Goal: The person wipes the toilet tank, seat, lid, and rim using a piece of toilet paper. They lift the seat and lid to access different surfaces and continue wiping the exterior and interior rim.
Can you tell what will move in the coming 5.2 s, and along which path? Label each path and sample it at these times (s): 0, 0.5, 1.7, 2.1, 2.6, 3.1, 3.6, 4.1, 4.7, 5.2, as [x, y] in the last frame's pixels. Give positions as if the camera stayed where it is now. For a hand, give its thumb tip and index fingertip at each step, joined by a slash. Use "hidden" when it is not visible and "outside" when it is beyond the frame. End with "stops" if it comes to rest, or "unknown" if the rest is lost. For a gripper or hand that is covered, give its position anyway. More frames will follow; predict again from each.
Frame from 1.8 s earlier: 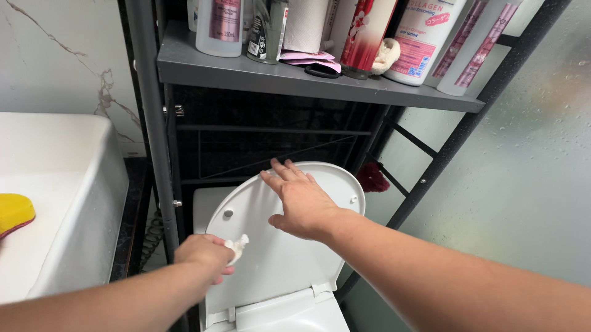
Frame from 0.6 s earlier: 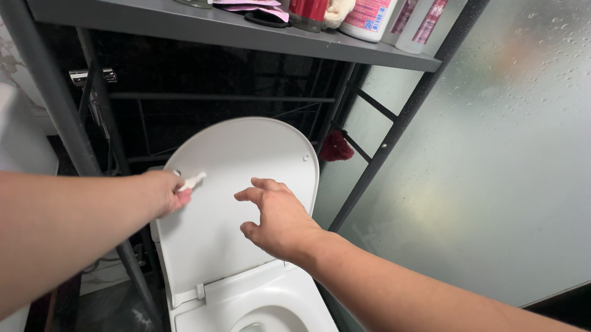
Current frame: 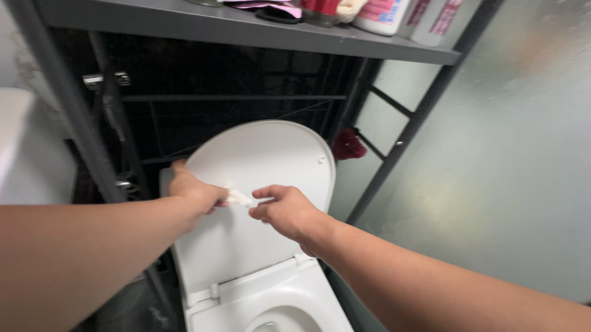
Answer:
crumpled white toilet paper: [238, 197] [239, 202] [233, 236] [266, 182] [289, 200] [290, 208] [315, 158] [287, 191] [224, 183] [328, 178]
white toilet lid: [251, 203] [260, 195] [258, 185] [260, 183] [262, 184] [262, 180] [264, 183] [261, 179] [269, 177] [269, 177]
left hand: [225, 197]/[188, 166] [228, 208]/[204, 175] [203, 181]/[191, 147] [198, 182]/[187, 146] [195, 181]/[187, 145] [197, 187]/[184, 145] [197, 190]/[189, 144] [195, 190]/[178, 142] [207, 177]/[186, 136] [199, 177]/[183, 135]
right hand: [250, 213]/[253, 197] [234, 187]/[235, 192] [231, 227]/[235, 230] [266, 174]/[267, 178] [296, 194]/[297, 196] [294, 203]/[294, 204] [318, 155]/[331, 152] [288, 186]/[306, 178] [232, 190]/[217, 182] [328, 183]/[327, 176]

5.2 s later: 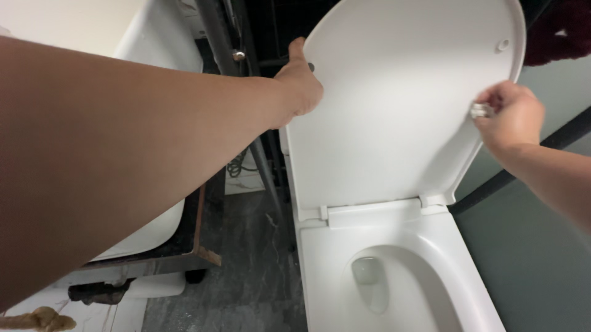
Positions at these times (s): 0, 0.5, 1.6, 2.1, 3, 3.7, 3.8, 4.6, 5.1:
crumpled white toilet paper: [479, 111] [391, 144] [476, 288] [485, 258] [435, 187] [412, 204] [424, 208] [476, 265] [492, 313]
white toilet lid: [397, 97] [403, 98] [367, 137] stops
left hand: [306, 94]/[291, 40] [281, 109]/[291, 85] [379, 269]/[383, 232] [333, 322]/[336, 277] [338, 274]/[325, 234] [342, 289]/[331, 253] [342, 295]/[330, 258] [346, 319]/[336, 282] outside/[333, 298]
right hand: [477, 118]/[479, 107] [386, 154]/[394, 142] [477, 297]/[471, 288] [499, 266]/[477, 256] [437, 195]/[441, 187] [424, 211]/[410, 206] [437, 217]/[423, 211] [492, 277]/[472, 266] outside/[484, 312]

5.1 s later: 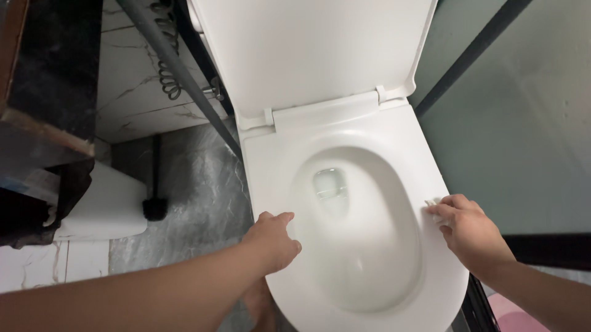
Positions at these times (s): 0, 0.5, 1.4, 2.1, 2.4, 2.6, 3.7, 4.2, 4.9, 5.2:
crumpled white toilet paper: [435, 212] [428, 228] [355, 294] [344, 285] [339, 282] [337, 287] [320, 283] [296, 236] [296, 144] [319, 119]
left hand: [294, 247]/[286, 214] [291, 253]/[284, 219] [263, 278]/[254, 242] [221, 286]/[222, 250] [225, 285]/[226, 255] [230, 288]/[235, 260] [289, 253]/[300, 231] [279, 219]/[284, 191] [271, 195]/[283, 182] [263, 191]/[272, 187]
right hand: [443, 228]/[428, 212] [443, 255]/[422, 228] [358, 299]/[350, 293] [341, 292]/[339, 281] [338, 299]/[338, 275] [334, 303]/[335, 276] [324, 301]/[321, 276] [304, 244]/[291, 239] [319, 164]/[294, 149] [344, 139]/[315, 124]

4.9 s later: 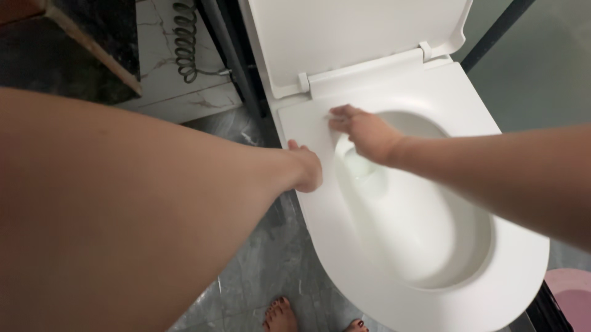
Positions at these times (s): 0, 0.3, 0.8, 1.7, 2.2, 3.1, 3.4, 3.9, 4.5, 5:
crumpled white toilet paper: [333, 117] [357, 90] [421, 87] [479, 240] [477, 154] [347, 85] [417, 80] [491, 145] [492, 190] [442, 93]
left hand: [297, 177]/[307, 164] [289, 172]/[296, 169] [287, 171]/[289, 173] [291, 169]/[292, 172] [293, 170]/[294, 173] [295, 175]/[296, 177] [295, 177]/[296, 179] [294, 168]/[293, 170] stops
right hand: [358, 139]/[330, 122] [385, 111]/[351, 95] [449, 115]/[419, 96] [497, 259]/[476, 241] [491, 162]/[477, 157] [360, 85]/[345, 81] [428, 83]/[418, 78] [504, 152]/[490, 140] [501, 195]/[491, 189] [455, 93]/[445, 91]

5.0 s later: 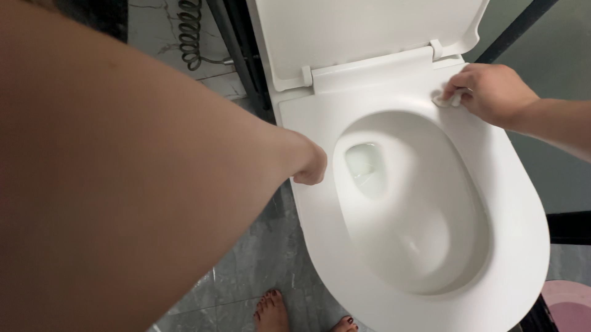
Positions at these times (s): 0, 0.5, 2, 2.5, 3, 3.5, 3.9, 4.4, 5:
crumpled white toilet paper: [448, 100] [488, 153] [451, 116] [493, 188] [512, 242] [455, 116] [459, 117] [499, 223] [412, 302]
right hand: [461, 100]/[451, 98] [505, 156]/[491, 150] [464, 116]/[452, 114] [512, 193]/[498, 186] [528, 246]/[514, 238] [469, 117]/[454, 114] [473, 120]/[462, 116] [511, 234]/[499, 224] [428, 320]/[416, 313]

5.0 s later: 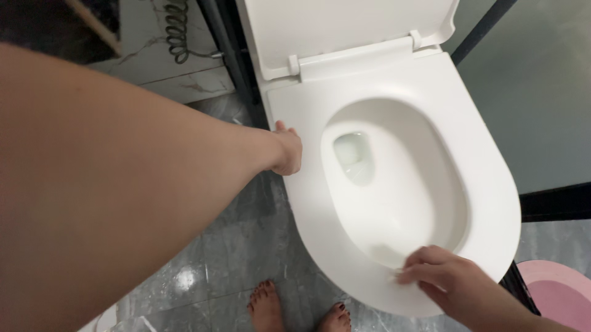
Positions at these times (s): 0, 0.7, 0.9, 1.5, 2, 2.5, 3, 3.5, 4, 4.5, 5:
crumpled white toilet paper: [399, 276] [366, 232] [395, 239] hidden hidden outside [581, 207] [524, 233] [508, 230] [476, 230] [454, 95]
white toilet seat: [369, 89] [369, 89] [366, 93] [444, 82] [393, 63] [360, 42] [353, 33] [349, 28] [356, 29] [351, 31] [351, 31]
left hand: [267, 153]/[279, 146] [314, 246]/[308, 233] [319, 252]/[313, 243] [306, 139]/[322, 152] outside outside/[342, 331] outside/[338, 331] outside/[338, 322] [343, 308]/[350, 314] [344, 324]/[345, 327] [279, 222]/[284, 219]
right hand: [415, 291]/[403, 286] [369, 239]/[362, 231] [398, 250]/[395, 241] outside outside outside outside/[575, 196] [537, 244]/[512, 216] [517, 242]/[504, 221] [488, 240]/[479, 228] [461, 99]/[454, 95]

